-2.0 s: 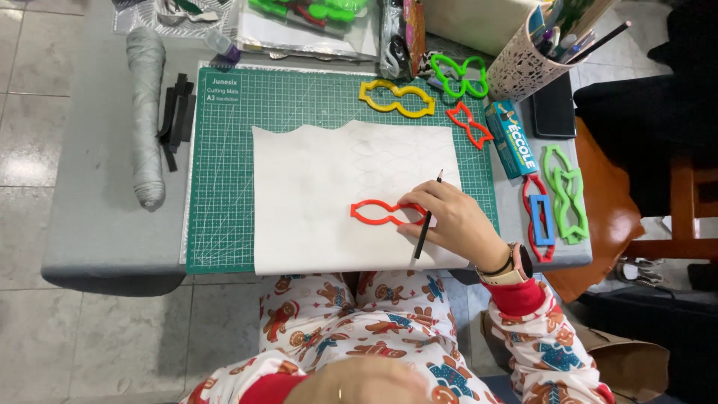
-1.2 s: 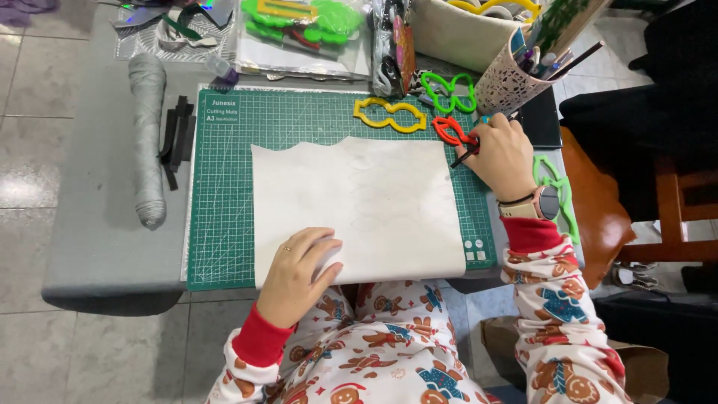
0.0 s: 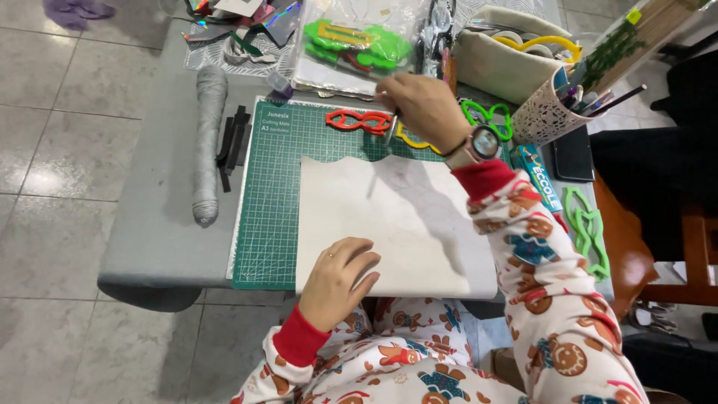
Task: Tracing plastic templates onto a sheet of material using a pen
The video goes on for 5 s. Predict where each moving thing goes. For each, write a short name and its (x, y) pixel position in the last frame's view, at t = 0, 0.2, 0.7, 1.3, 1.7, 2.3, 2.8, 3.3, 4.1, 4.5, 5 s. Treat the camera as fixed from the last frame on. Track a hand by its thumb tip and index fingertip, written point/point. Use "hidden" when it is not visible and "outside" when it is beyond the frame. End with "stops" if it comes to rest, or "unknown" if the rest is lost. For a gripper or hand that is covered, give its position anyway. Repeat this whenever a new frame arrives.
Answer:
yellow bow template: (422, 137) (422, 137) (426, 139) (358, 172) (358, 169) (358, 170) (358, 170) (358, 170) (338, 173) stops
black pencil: (394, 121) (457, 144) (465, 152) (415, 175) (418, 176) (418, 177) (416, 179) (411, 171) (361, 153) stops
left hand: (377, 273)/(376, 261) (375, 273)/(376, 260) (363, 245)/(366, 229) (352, 192)/(335, 158) (353, 188)/(334, 154) (353, 188)/(333, 157) (352, 184)/(332, 158) (356, 184)/(339, 156) (347, 180)/(338, 158) stops
right hand: (380, 106)/(386, 92) (453, 131)/(445, 116) (430, 160)/(446, 126) (384, 191)/(388, 144) (391, 177)/(395, 148) (391, 180)/(394, 155) (393, 177)/(388, 170) (387, 164)/(386, 160) (329, 161)/(342, 156) (331, 163)/(341, 159) (331, 165)/(342, 162)

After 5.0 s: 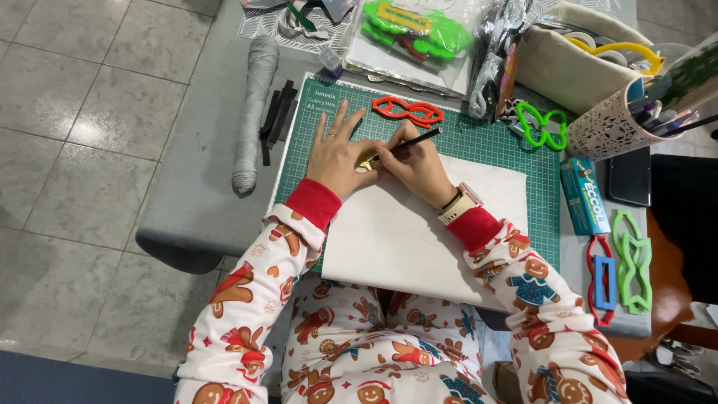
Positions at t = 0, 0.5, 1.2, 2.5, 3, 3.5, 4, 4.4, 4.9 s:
yellow bow template: (372, 162) (391, 161) (394, 161) (397, 161) (391, 162) (380, 161) (390, 160) (396, 160) (396, 161)
black pencil: (406, 144) (416, 132) (430, 131) (447, 140) (415, 146) (410, 147) (418, 158) (435, 155) (448, 143)
right hand: (375, 153)/(386, 151) (393, 152)/(402, 144) (406, 148)/(412, 144) (428, 155)/(433, 147) (385, 152)/(395, 144) (383, 153)/(393, 146) (396, 158)/(404, 151) (406, 158)/(417, 154) (420, 148)/(429, 144)

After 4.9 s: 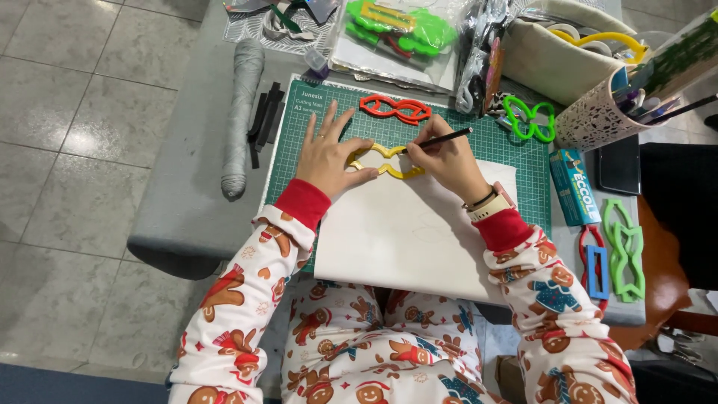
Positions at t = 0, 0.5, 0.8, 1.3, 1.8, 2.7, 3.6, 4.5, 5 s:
yellow bow template: (387, 160) (387, 161) (388, 161) (387, 174) (386, 179) (387, 179) (384, 180) (383, 181) (371, 184)
black pencil: (438, 140) (450, 153) (447, 173) (448, 180) (449, 179) (450, 178) (447, 178) (478, 165) (398, 156)
left hand: (383, 174)/(372, 145) (383, 173)/(372, 144) (383, 175)/(372, 145) (377, 197)/(366, 156) (369, 198)/(360, 163) (372, 192)/(359, 163) (371, 195)/(356, 166) (374, 196)/(369, 162) (372, 196)/(368, 164)
right hand: (410, 147)/(419, 142) (425, 158)/(437, 152) (428, 163)/(425, 151) (420, 188)/(424, 169) (419, 194)/(424, 173) (419, 192)/(424, 171) (416, 192)/(418, 174) (447, 153)/(432, 155) (372, 162)/(383, 158)

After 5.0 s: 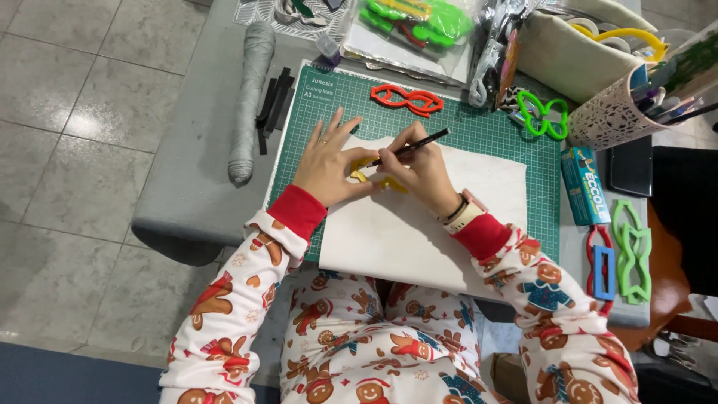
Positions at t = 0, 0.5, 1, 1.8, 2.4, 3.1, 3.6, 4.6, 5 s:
black pencil: (409, 147) (399, 156) (399, 157) (419, 138) (423, 142) (408, 158) (426, 169) (452, 154) (454, 157)
right hand: (382, 152)/(394, 148) (370, 158)/(385, 156) (368, 163)/(382, 160) (392, 155)/(401, 150) (393, 147)/(404, 144) (383, 159)/(396, 156) (400, 166)/(413, 166) (425, 159)/(437, 155) (429, 165)/(443, 160)

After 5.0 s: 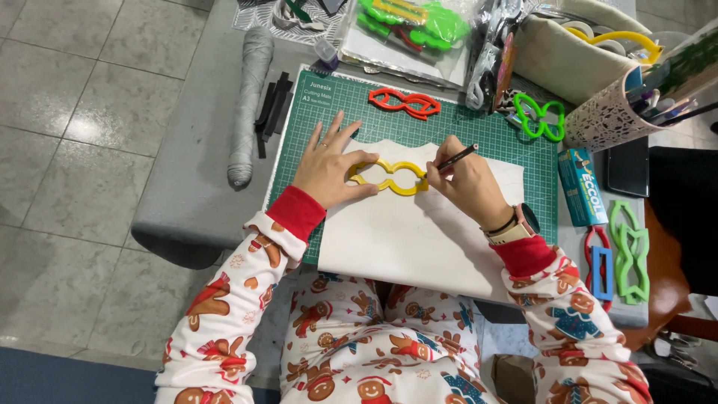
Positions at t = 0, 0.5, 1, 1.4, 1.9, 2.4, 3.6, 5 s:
yellow bow template: (388, 176) (388, 176) (388, 176) (388, 176) (390, 176) (389, 177) (390, 197) (392, 198)
black pencil: (451, 160) (447, 162) (435, 164) (440, 148) (448, 141) (447, 187) (454, 204) (455, 204)
left hand: (379, 191)/(376, 158) (379, 191)/(375, 158) (379, 191)/(375, 157) (379, 192)/(374, 158) (378, 192)/(375, 157) (376, 195)/(373, 146) (374, 215)/(356, 180) (373, 212)/(358, 183)
right hand: (426, 168)/(439, 163) (418, 167)/(429, 165) (405, 170)/(416, 168) (415, 170)/(422, 163) (426, 160)/(432, 153) (422, 191)/(427, 171) (424, 214)/(427, 192) (426, 215)/(428, 193)

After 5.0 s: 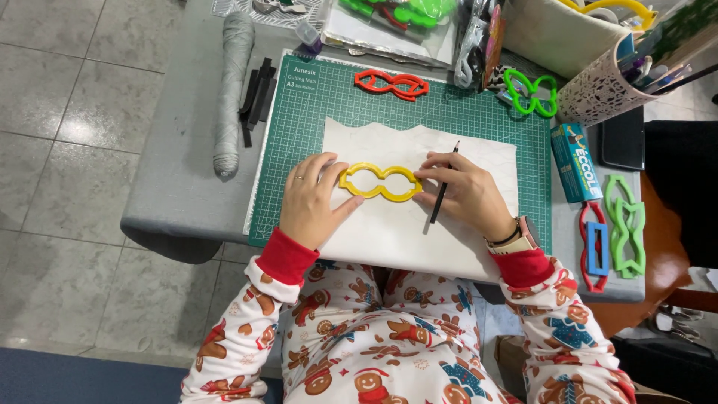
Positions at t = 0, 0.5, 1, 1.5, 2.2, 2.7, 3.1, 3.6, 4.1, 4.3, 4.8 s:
yellow bow template: (380, 182) (380, 183) (380, 181) (382, 184) (381, 184) (366, 187) (362, 184) (354, 185) (357, 186) (373, 186) (377, 187)
black pencil: (444, 185) (445, 185) (445, 185) (445, 186) (457, 183) (389, 153) (386, 172) (382, 174) (388, 167) (395, 158) (406, 149)
left hand: (362, 198)/(345, 169) (362, 198)/(346, 170) (358, 193)/(348, 168) (361, 197)/(349, 171) (367, 201)/(366, 166) stops
right hand: (415, 198)/(417, 176) (415, 198)/(417, 176) (415, 195)/(417, 174) (416, 199)/(418, 177) (429, 179)/(421, 164) (362, 165)/(375, 156) (360, 171)/(374, 168) (354, 177)/(367, 174) (360, 176)/(372, 174) (372, 178)/(381, 169) (383, 170)/(391, 163)

